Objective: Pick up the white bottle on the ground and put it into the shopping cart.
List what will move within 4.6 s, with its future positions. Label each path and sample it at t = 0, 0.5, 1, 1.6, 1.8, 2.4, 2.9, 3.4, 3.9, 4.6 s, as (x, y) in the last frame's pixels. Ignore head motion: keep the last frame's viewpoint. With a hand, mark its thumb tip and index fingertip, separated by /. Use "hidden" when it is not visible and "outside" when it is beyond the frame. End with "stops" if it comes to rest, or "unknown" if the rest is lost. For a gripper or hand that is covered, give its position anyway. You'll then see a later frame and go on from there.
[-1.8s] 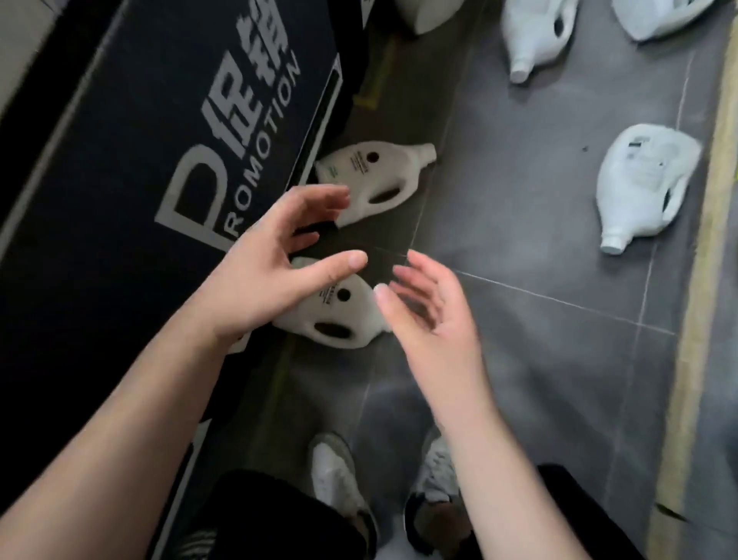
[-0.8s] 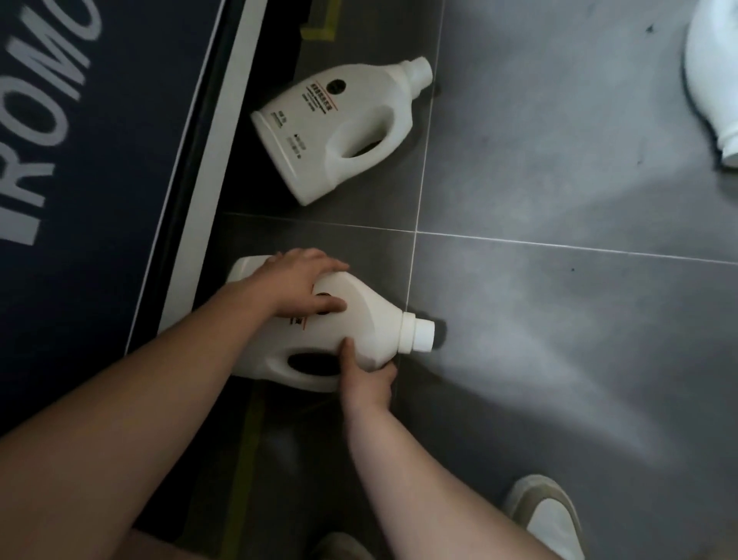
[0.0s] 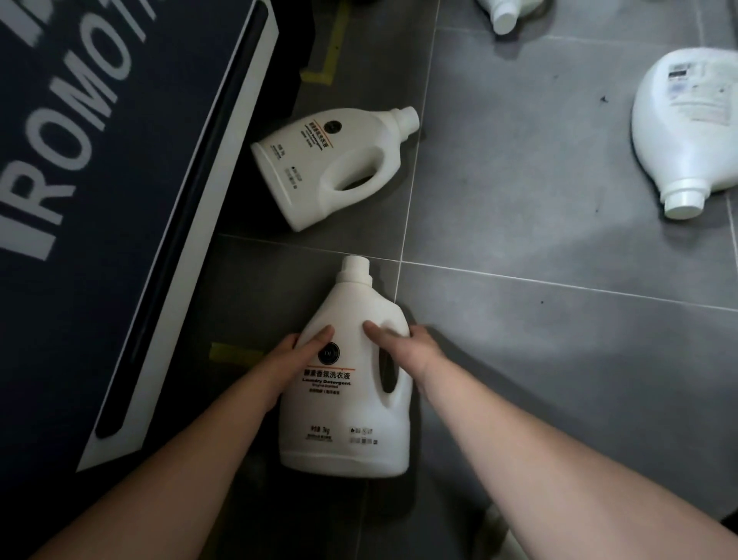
white detergent bottle: (346, 379) (355, 320) (367, 265) (367, 269) (360, 259) hidden hidden hidden hidden hidden
left hand: (340, 326)/(318, 340) (335, 287)/(315, 281) (347, 307)/(322, 235) (362, 318)/(333, 238) (356, 325)/(308, 222) unknown
right hand: (362, 322)/(399, 325) (365, 278)/(395, 271) (384, 297)/(408, 226) (387, 308)/(397, 227) (389, 315)/(393, 204) unknown

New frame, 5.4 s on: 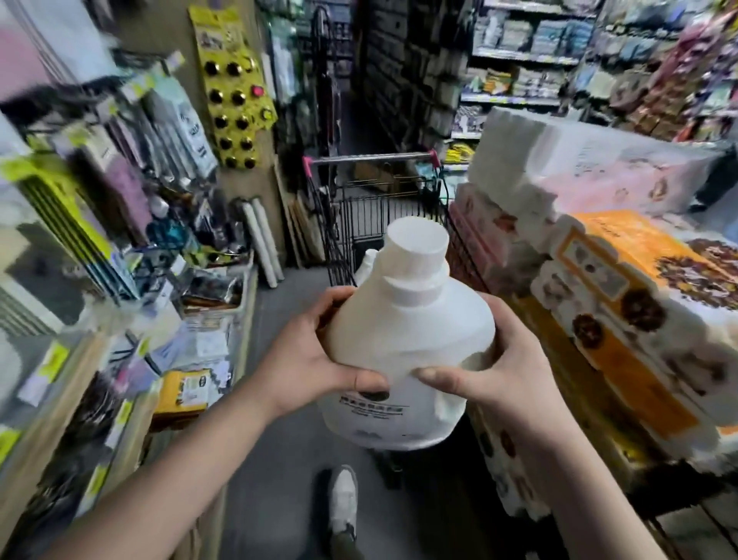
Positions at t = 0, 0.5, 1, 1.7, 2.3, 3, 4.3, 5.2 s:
white detergent bottle: (406, 346) (365, 233) (379, 209) (390, 266) (383, 312) (376, 324) (383, 159) hidden
left hand: (384, 387)/(366, 296) (348, 243)/(342, 197) (360, 217)/(375, 187) (373, 259)/(396, 250) (364, 297)/(395, 290) (362, 307)/(391, 303) (453, 121)/(493, 109) (456, 235)/(557, 252)
right hand: (417, 383)/(448, 303) (368, 239)/(389, 199) (373, 220)/(400, 193) (376, 260)/(406, 252) (375, 295)/(400, 293) (372, 307)/(396, 306) (481, 151)/(517, 138) (443, 278)/(479, 282)

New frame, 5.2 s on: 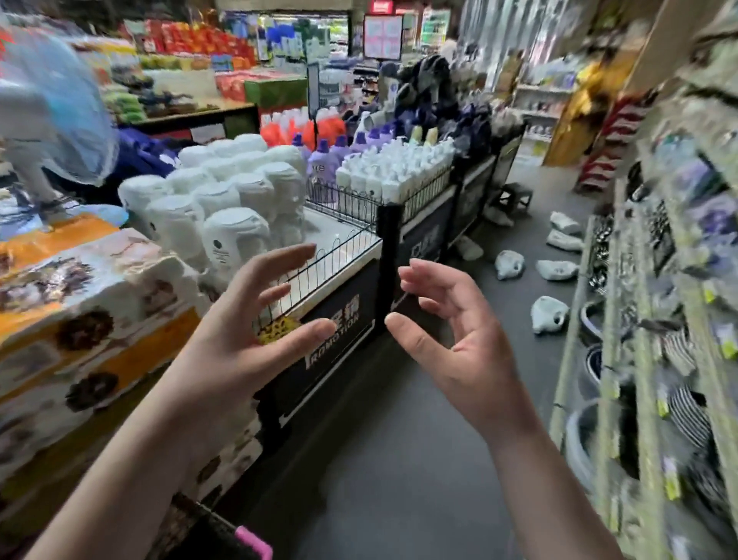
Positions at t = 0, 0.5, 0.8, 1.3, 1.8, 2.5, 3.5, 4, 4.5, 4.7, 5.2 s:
white detergent bottle: hidden (442, 286) (442, 286) (442, 286) (442, 286) (442, 286) (442, 286) (442, 287) (451, 298) (455, 299) (462, 286)
left hand: (329, 327)/(316, 253) (510, 235)/(499, 201) (516, 204)/(513, 180) (501, 155)/(502, 144) (519, 158)/(518, 151) (503, 145)/(500, 144) (459, 268)/(460, 265) (451, 280)/(444, 278) (452, 290)/(440, 292) (458, 285)/(445, 294) (463, 275)/(452, 280)
right hand: (390, 314)/(412, 263) (559, 246)/(573, 219) (561, 215)/(573, 200) (531, 173)/(543, 162) (544, 170)/(553, 164) (522, 157)/(526, 153) (461, 274)/(468, 277) (454, 287)/(460, 291) (460, 286)/(465, 290) (460, 288)/(466, 297) (465, 279)/(470, 285)

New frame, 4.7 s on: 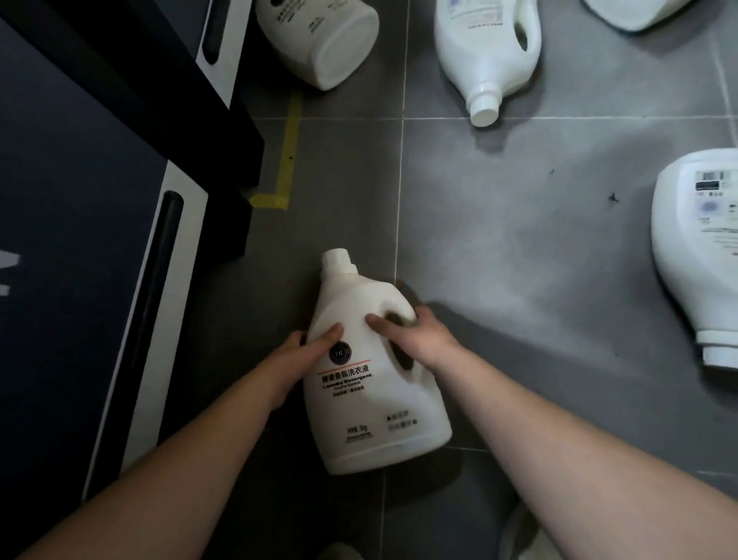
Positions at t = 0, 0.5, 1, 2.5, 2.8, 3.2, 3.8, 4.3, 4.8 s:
white detergent bottle: (369, 372) (369, 318) (375, 252) hidden hidden hidden hidden hidden hidden
left hand: (349, 325)/(322, 335) (349, 285)/(318, 278) (355, 291)/(322, 219) unknown
right hand: (366, 317)/(403, 313) (371, 281)/(399, 272) (392, 282)/(424, 213) unknown

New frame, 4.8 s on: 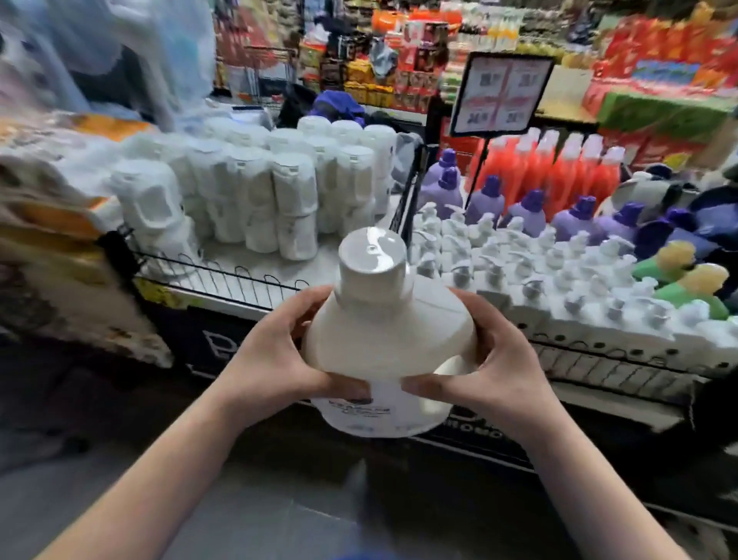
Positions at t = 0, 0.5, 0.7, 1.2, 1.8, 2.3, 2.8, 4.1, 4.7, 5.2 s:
white detergent bottle: (386, 346) outside outside outside outside outside outside outside outside outside
left hand: (360, 398)/(352, 299) outside outside outside outside outside outside outside outside outside
right hand: (405, 396)/(426, 299) outside/(2, 310) outside outside outside outside outside outside outside outside

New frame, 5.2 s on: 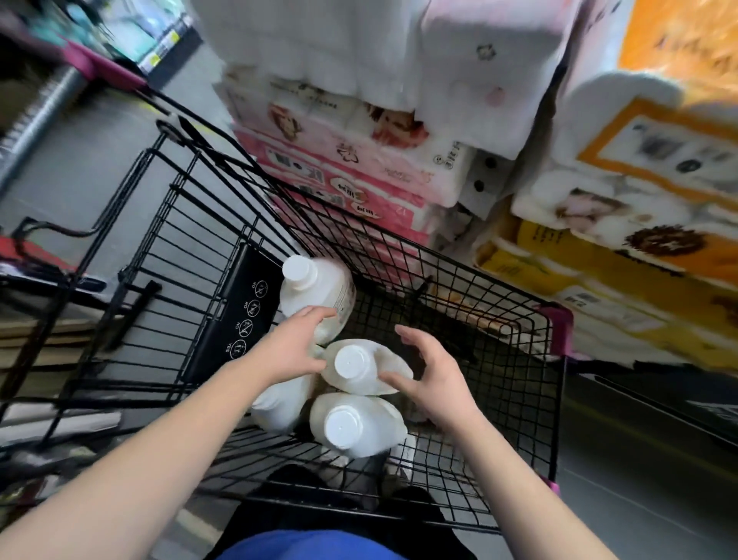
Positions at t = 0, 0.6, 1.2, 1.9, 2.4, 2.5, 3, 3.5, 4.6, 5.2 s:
left hand: (321, 363)/(334, 311) (445, 281)/(457, 87) unknown
right hand: (380, 376)/(395, 327) (551, 321)/(648, 165) unknown

